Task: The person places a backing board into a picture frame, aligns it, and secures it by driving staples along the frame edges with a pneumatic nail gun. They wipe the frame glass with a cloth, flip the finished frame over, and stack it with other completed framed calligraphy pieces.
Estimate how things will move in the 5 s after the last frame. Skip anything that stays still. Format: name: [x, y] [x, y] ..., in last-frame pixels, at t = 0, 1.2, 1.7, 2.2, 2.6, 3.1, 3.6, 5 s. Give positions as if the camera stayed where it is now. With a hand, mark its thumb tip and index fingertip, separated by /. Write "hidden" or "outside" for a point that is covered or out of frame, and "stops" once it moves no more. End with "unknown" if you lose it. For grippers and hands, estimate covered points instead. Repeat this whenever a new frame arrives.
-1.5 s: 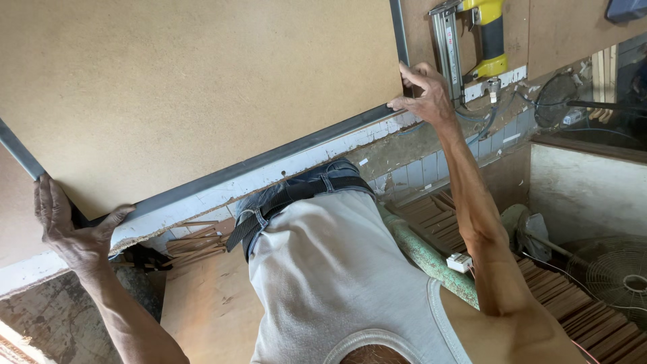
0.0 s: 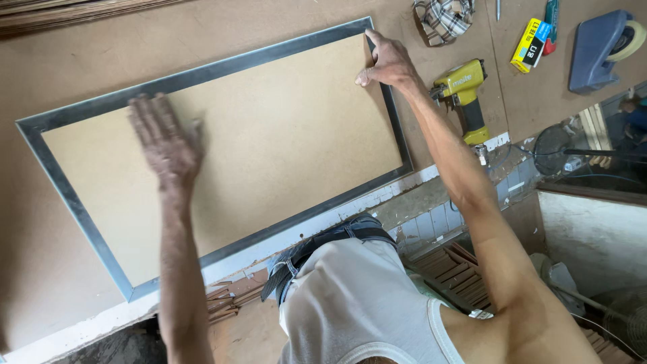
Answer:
white and gold picture frame with dark back: [222, 154] [206, 157] stops
calligraphy backing board with gold script: [222, 154] [201, 159] stops
yellow pneumatic nail gun: [463, 96] [446, 173] [445, 185] [446, 174] [429, 101] [428, 102] [426, 64] [315, 70]
left hand: [199, 111]/[151, 82] [374, 83]/[350, 77] [376, 79]/[355, 72] [378, 73]/[366, 54] [361, 75]/[374, 64] [362, 75]/[373, 67] [292, 80]/[276, 59] [176, 110]/[151, 103]
right hand: [350, 81]/[363, 15] [460, 181]/[445, 155] [462, 195]/[444, 171] [466, 188]/[450, 156] [439, 112]/[436, 92] [440, 114]/[438, 93] [426, 89]/[411, 72] [309, 96]/[298, 81]

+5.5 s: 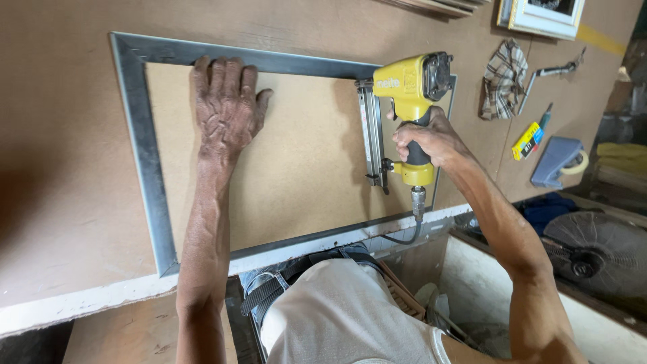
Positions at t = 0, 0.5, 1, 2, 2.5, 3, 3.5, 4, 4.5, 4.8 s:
yellow pneumatic nail gun: [406, 111] [314, 74] [313, 75] [267, 120] [253, 172] [250, 169] [323, 212] [323, 219] [384, 220] [382, 221]
left hand: [269, 92]/[245, 73] [249, 107]/[215, 55] [251, 103]/[209, 50] [226, 167]/[185, 142] [209, 205]/[188, 196] [208, 202]/[191, 193] [233, 230]/[222, 207] [232, 226]/[220, 206] [303, 215]/[312, 198] [313, 218]/[316, 202]
right hand: [399, 138]/[391, 118] [315, 112]/[299, 91] [310, 115]/[297, 94] [273, 166]/[255, 139] [263, 217]/[245, 193] [263, 214]/[246, 192] [330, 248]/[329, 244] [330, 254]/[328, 249] [388, 250]/[384, 241] [389, 250]/[386, 246]

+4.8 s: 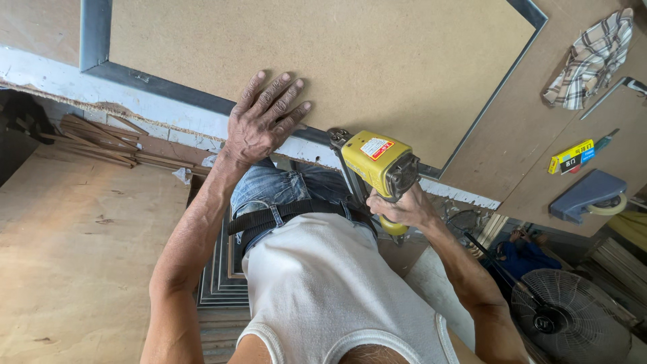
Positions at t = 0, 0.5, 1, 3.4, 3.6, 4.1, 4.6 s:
white and gold picture frame with dark back: [313, 51] [313, 51] [313, 51] [313, 51] [364, 31] [429, 29] outside
calligraphy backing board with gold script: [313, 51] [313, 51] [313, 51] [313, 51] [364, 31] [429, 29] outside
yellow pneumatic nail gun: [379, 172] [382, 176] [441, 204] [503, 149] stops
left hand: [303, 127]/[313, 106] [301, 124]/[310, 104] [352, 143]/[363, 123] unknown
right hand: [373, 202]/[372, 198] [374, 206]/[374, 197] [423, 225]/[425, 203] [441, 117]/[456, 119] [455, 116]/[447, 119] [589, 133]/[575, 131] [510, 145]/[511, 144]

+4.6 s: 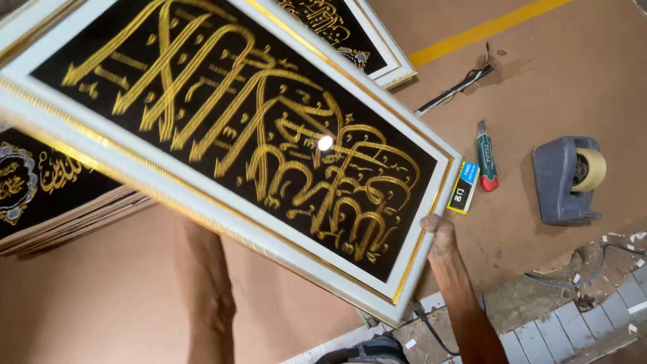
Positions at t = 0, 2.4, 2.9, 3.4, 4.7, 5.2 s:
white and gold picture frame with dark back: [248, 126] [321, 64] [318, 69] [301, 49] stops
calligraphy backing board with gold script: [248, 126] [321, 64] [318, 69] [301, 49] stops
left hand: [172, 222]/[173, 203] [274, 49]/[260, 49] [286, 83]/[259, 74] [279, 95]/[251, 89] unknown
right hand: [424, 220]/[426, 217] [357, 93]/[358, 95] [366, 97]/[368, 107] [379, 104]/[380, 107] outside unknown

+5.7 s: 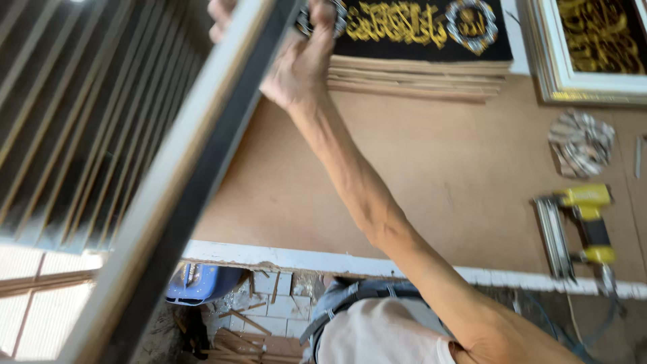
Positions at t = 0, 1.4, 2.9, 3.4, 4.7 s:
white and gold picture frame with dark back: [177, 172] [399, 188] [384, 186] [381, 189] [397, 191]
plaid cloth: [580, 145] [551, 167] [368, 226] [475, 221] [591, 150]
left hand: [30, 220]/[31, 209] [266, 189]/[263, 182] [273, 184]/[274, 174] [272, 189]/[271, 180] [267, 147]/[259, 133]
right hand: [318, 6]/outside [557, 157]/[560, 136] [361, 235]/[381, 206] [451, 223]/[475, 192] [579, 138]/[594, 112]

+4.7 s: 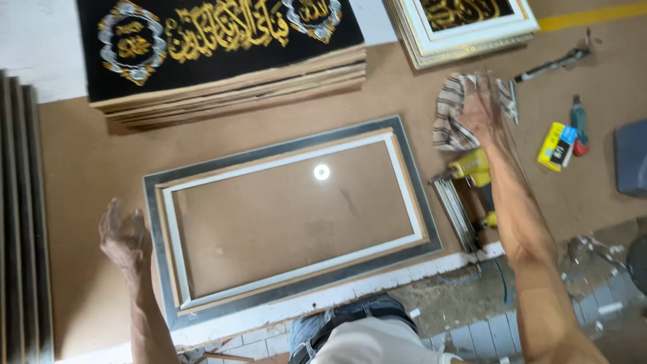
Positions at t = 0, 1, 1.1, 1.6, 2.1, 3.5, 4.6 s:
white and gold picture frame with dark back: [293, 217] [293, 217] [293, 217] [293, 217] [293, 217] [279, 217] [289, 215]
calligraphy backing board with two medallions: [222, 30] [219, 20] [238, 44] [296, 237] [298, 208] [278, 217] [289, 215]
left hand: [134, 211]/[116, 200] outside/[21, 48] outside [160, 275]/[152, 259] [176, 230]/[165, 216] [185, 198]/[185, 189] [413, 162]/[379, 131]
right hand: [452, 102]/[458, 73] [396, 45]/[393, 58] [456, 49]/[420, 63] [428, 208]/[428, 176] [417, 189]/[424, 159] [428, 253]/[436, 224] [483, 212]/[480, 194]

